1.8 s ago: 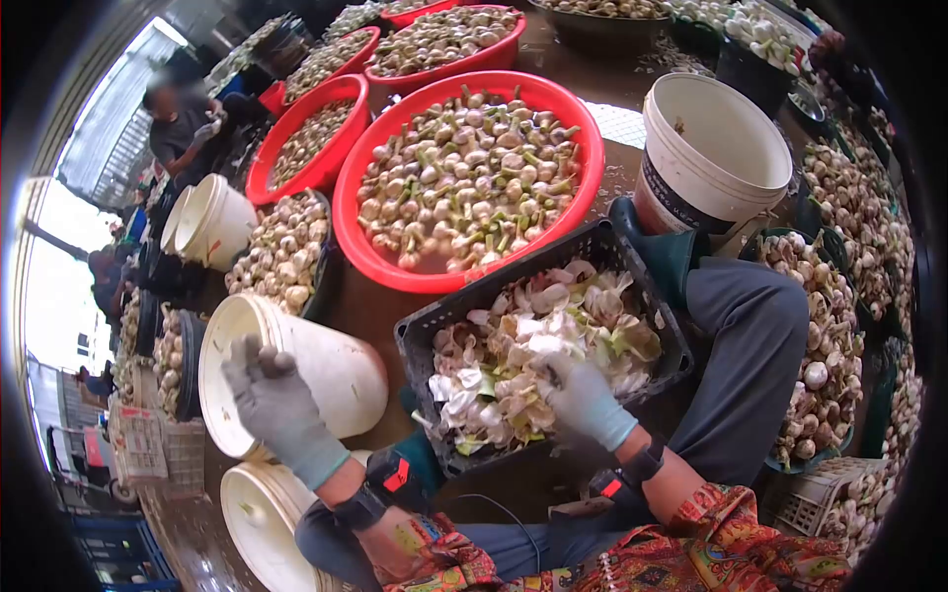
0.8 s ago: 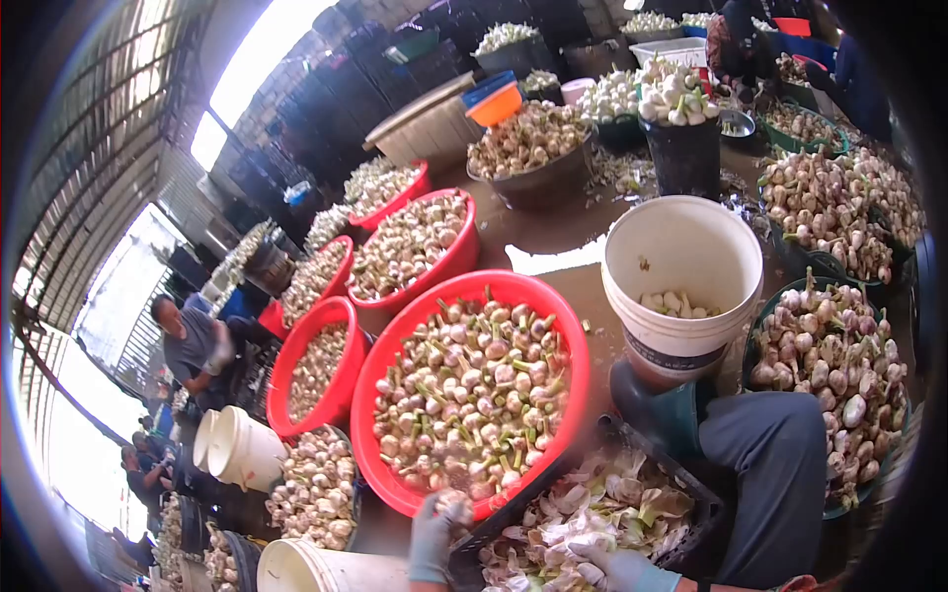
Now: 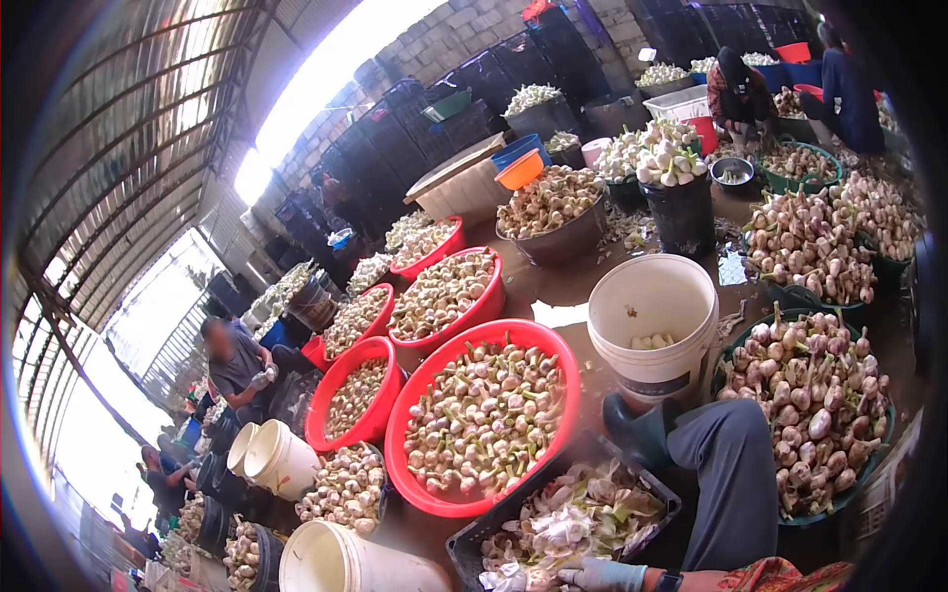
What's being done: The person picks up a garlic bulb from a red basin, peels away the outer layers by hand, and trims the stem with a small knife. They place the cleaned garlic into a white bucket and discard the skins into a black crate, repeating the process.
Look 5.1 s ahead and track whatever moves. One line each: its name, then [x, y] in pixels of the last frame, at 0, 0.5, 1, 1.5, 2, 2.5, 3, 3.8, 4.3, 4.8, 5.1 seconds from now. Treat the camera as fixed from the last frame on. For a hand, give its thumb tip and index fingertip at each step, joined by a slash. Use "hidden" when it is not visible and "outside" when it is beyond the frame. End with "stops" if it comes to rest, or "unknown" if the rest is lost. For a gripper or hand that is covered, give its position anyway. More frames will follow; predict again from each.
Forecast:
garlic bulb with green stem: [542, 579] [543, 583] [541, 579] [545, 579] [530, 572] [518, 574] [537, 564] [521, 567] [519, 566] [326, 556] hidden
left hand: [519, 575]/[529, 579] [527, 580]/[532, 579] [531, 584]/[533, 578] [525, 587]/[526, 576] [535, 572]/[529, 563] [505, 585]/[506, 567] [521, 570]/[527, 557] [519, 581]/[526, 571] [516, 579]/[524, 570] [323, 572]/[336, 544] [463, 477]/[462, 476]
right hand: [561, 579]/[553, 582] [558, 585]/[559, 577] [542, 573]/[545, 565] [561, 545]/[558, 540] [536, 566]/[547, 558] [559, 552]/[564, 532] [549, 554]/[550, 544] [538, 567]/[549, 559] [556, 553]/[558, 543] [547, 562]/[554, 558] [570, 556]/[573, 553]

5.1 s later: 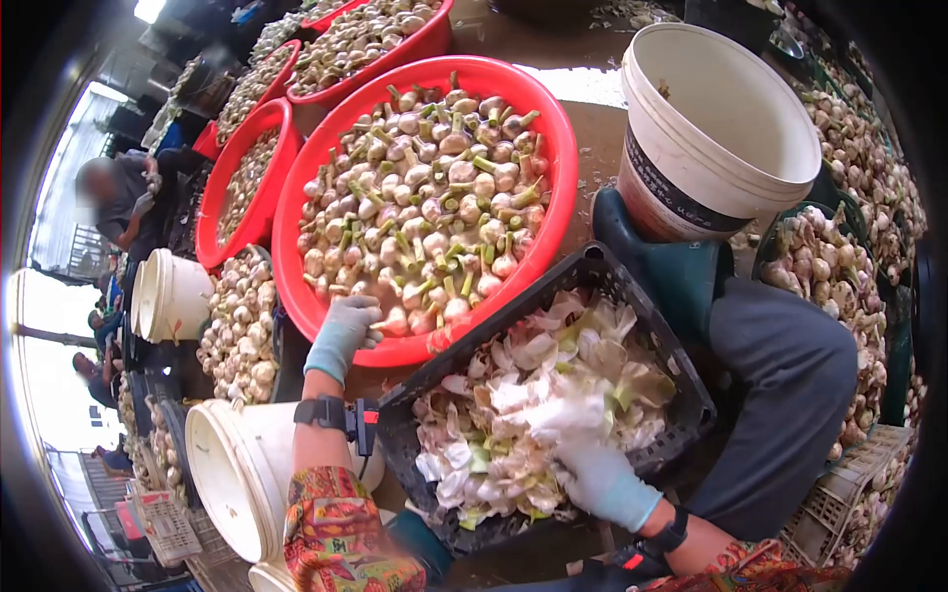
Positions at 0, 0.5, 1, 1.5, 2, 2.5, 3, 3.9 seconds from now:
garlic bulb with green stem: hidden [397, 335] [493, 539] [525, 530] [515, 524] [465, 537] [518, 502] [504, 516]
small knife: hidden hidden [524, 535] [566, 515] [549, 507] [551, 498] [552, 489] [541, 514]
left hand: [378, 310]/[377, 304] [394, 332]/[397, 309] [471, 546]/[493, 526] [492, 533]/[514, 515] [522, 527]/[512, 498] [450, 559]/[447, 524] [503, 518]/[495, 491] [510, 532]/[482, 506]
right hand: [557, 470]/[559, 461] [546, 469]/[545, 435] [527, 549]/[512, 518] [559, 535]/[555, 506] [537, 522]/[532, 500] [565, 467]/[576, 449] [542, 496]/[550, 488] [534, 526]/[536, 510]

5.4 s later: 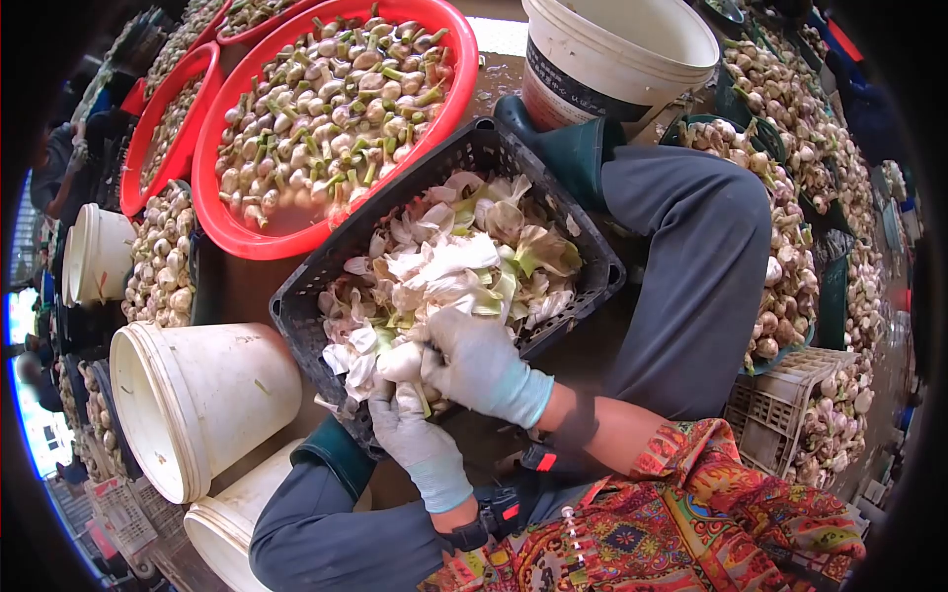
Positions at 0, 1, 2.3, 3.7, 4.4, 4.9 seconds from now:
garlic bulb with green stem: hidden [295, 181] [413, 381] [407, 381] [425, 361] [422, 372]
small knife: [431, 352] hidden hidden hidden [453, 340] [441, 358]
left hand: [400, 384]/[393, 367] [294, 187]/[300, 166] [365, 367]/[417, 376] [405, 409]/[375, 360] [419, 372]/[402, 346] [433, 379]/[412, 353]
right hand: [423, 357]/[430, 339] [447, 319]/[452, 309] [455, 387]/[432, 363] [465, 315]/[469, 297] [450, 351]/[453, 341] [444, 365]/[453, 348]

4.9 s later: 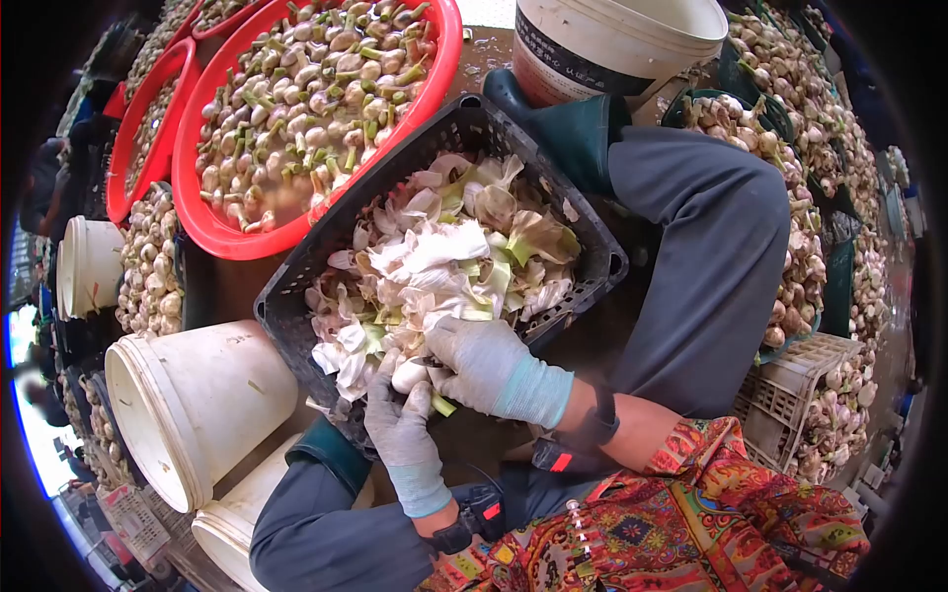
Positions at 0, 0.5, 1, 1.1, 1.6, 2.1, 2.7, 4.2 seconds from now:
garlic bulb with green stem: [410, 377] [401, 377] [405, 386] [399, 378] [373, 380] hidden hidden hidden
small knife: [430, 363] [434, 334] [471, 302] [479, 295] hidden hidden hidden hidden
left hand: [422, 385]/[400, 356] [398, 394]/[385, 375] [397, 396]/[382, 374] [394, 387]/[385, 368] [376, 392]/[372, 373] [155, 246]/[163, 231] [298, 227]/[301, 223] [379, 384]/[424, 391]
right hand: [433, 370]/[442, 351] [426, 337]/[431, 328] [426, 320]/[435, 308] [449, 310]/[449, 295] [452, 323]/[446, 295] [431, 348]/[441, 327] [422, 306]/[438, 306] [463, 398]/[462, 409]

